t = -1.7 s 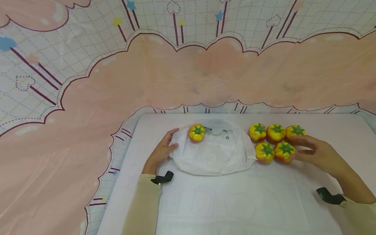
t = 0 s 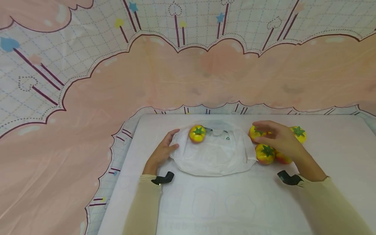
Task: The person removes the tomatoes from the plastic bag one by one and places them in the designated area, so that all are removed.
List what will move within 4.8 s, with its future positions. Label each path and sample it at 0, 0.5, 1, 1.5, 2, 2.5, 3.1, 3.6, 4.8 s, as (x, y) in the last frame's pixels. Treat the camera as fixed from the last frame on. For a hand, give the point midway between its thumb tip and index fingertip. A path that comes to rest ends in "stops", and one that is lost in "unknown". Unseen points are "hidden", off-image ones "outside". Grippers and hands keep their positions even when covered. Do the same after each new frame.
right hand: (250, 131) (233, 127) (218, 128) (205, 130) (196, 130) (193, 130) (193, 132) (193, 132) (195, 134)

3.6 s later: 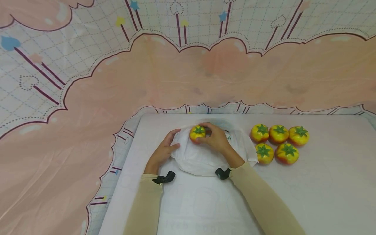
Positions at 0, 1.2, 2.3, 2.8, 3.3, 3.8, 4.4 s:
yellow-red tomato with green top: (198, 134) (201, 135) (217, 130) (230, 129) (246, 129) (261, 130) (281, 132)
right hand: (194, 132) (197, 134) (213, 128) (226, 127) (243, 125) (259, 127) (280, 129)

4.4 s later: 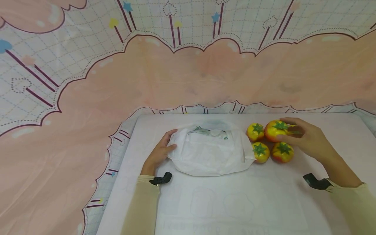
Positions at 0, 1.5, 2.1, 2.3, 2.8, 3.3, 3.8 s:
yellow-red tomato with green top: (276, 131) (305, 145) (304, 151) stops
right hand: (274, 128) (303, 142) (300, 148) stops

